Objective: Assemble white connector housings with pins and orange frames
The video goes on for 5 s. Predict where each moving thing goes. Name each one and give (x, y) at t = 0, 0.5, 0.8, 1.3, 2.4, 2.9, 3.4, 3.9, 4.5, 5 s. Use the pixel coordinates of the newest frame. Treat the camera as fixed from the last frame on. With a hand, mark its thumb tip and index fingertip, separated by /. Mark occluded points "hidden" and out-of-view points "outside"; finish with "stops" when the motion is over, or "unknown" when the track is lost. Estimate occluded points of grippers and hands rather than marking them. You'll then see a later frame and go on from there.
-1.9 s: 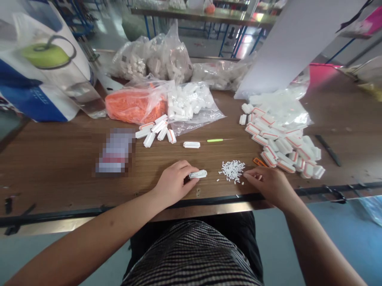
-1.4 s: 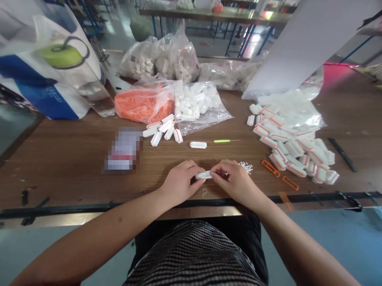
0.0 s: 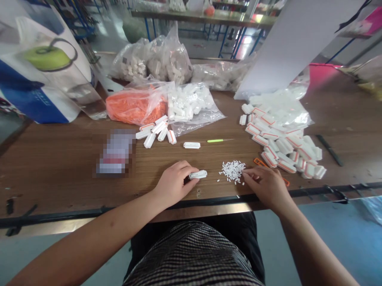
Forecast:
right hand: (244, 174)/(241, 176) (242, 173)/(242, 178) (234, 173)/(233, 176) (208, 173)/(209, 179) (206, 172)/(209, 180) (206, 171)/(209, 179) (207, 176)/(207, 179) (245, 181)/(243, 185) (248, 182)/(248, 189) (248, 180)/(245, 184)

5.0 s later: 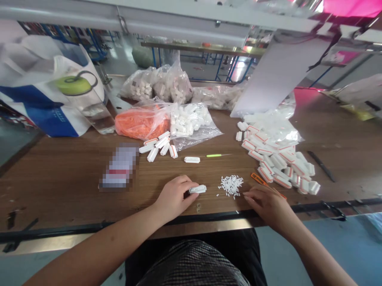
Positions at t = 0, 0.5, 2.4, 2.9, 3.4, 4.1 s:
left hand: (197, 192)/(200, 188) (196, 193)/(199, 188) (178, 174)/(181, 183) (177, 173)/(181, 181) (179, 172)/(182, 180) (191, 180)/(190, 177)

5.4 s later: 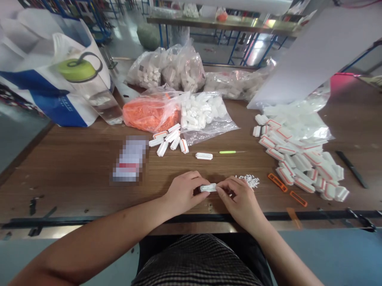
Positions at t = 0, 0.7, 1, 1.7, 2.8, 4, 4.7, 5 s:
white connector housing: (208, 188) (209, 187) (209, 186) (208, 186) (209, 187) (208, 186) (206, 184) (204, 177)
green-handled needle tool: (228, 152) (228, 152) (228, 152) (228, 152) (228, 152) (228, 152) (232, 152) (244, 165)
left hand: (209, 191)/(210, 186) (210, 190)/(212, 185) (208, 189)/(210, 185) (208, 189)/(210, 184) (209, 190)/(211, 186) (208, 189)/(211, 185) (203, 187)/(205, 181) (201, 181)/(201, 174)
right hand: (218, 186)/(217, 192) (219, 190)/(215, 191) (237, 189)/(233, 188) (262, 196)/(256, 197) (221, 188)/(220, 195) (215, 191)/(213, 192) (239, 153)/(239, 155) (223, 159)/(221, 169)

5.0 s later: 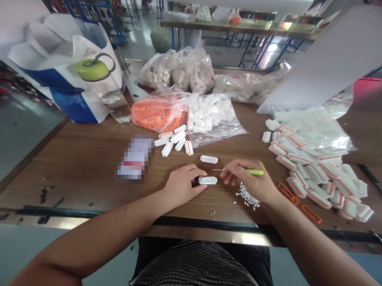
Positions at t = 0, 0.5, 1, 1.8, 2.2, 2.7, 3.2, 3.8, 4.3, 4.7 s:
green-handled needle tool: (251, 172) (240, 179) (239, 180) (237, 185) (241, 184) (239, 185) (239, 183) (240, 183) (238, 185) (239, 186)
right hand: (229, 163)/(226, 174) (222, 166)/(220, 184) (221, 166)/(219, 185) (218, 170)/(217, 188) (222, 169)/(219, 188) (219, 171)/(218, 189) (221, 169)/(217, 187) (221, 169)/(218, 188) (220, 170)/(216, 187) (222, 171)/(218, 190)

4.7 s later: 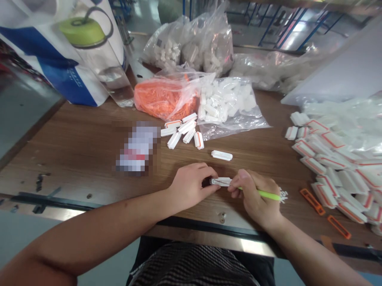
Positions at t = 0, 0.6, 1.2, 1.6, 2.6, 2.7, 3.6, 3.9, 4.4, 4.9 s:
green-handled needle tool: (264, 194) (261, 196) (265, 198) (263, 198) (254, 205) (263, 201) (262, 201) (256, 203) (261, 196) (266, 195)
right hand: (240, 172)/(232, 192) (237, 174)/(230, 193) (241, 175)/(232, 194) (239, 175)/(232, 195) (231, 180)/(230, 198) (236, 177)/(231, 196) (239, 176)/(231, 195) (233, 179)/(230, 197) (238, 174)/(232, 193) (240, 174)/(233, 193)

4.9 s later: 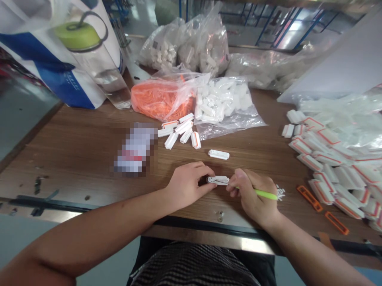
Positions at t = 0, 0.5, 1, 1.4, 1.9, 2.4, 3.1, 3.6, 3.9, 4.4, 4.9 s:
green-handled needle tool: (261, 193) (254, 197) (257, 197) (258, 197) (259, 197) (261, 196) (262, 192) (259, 186) (263, 190) stops

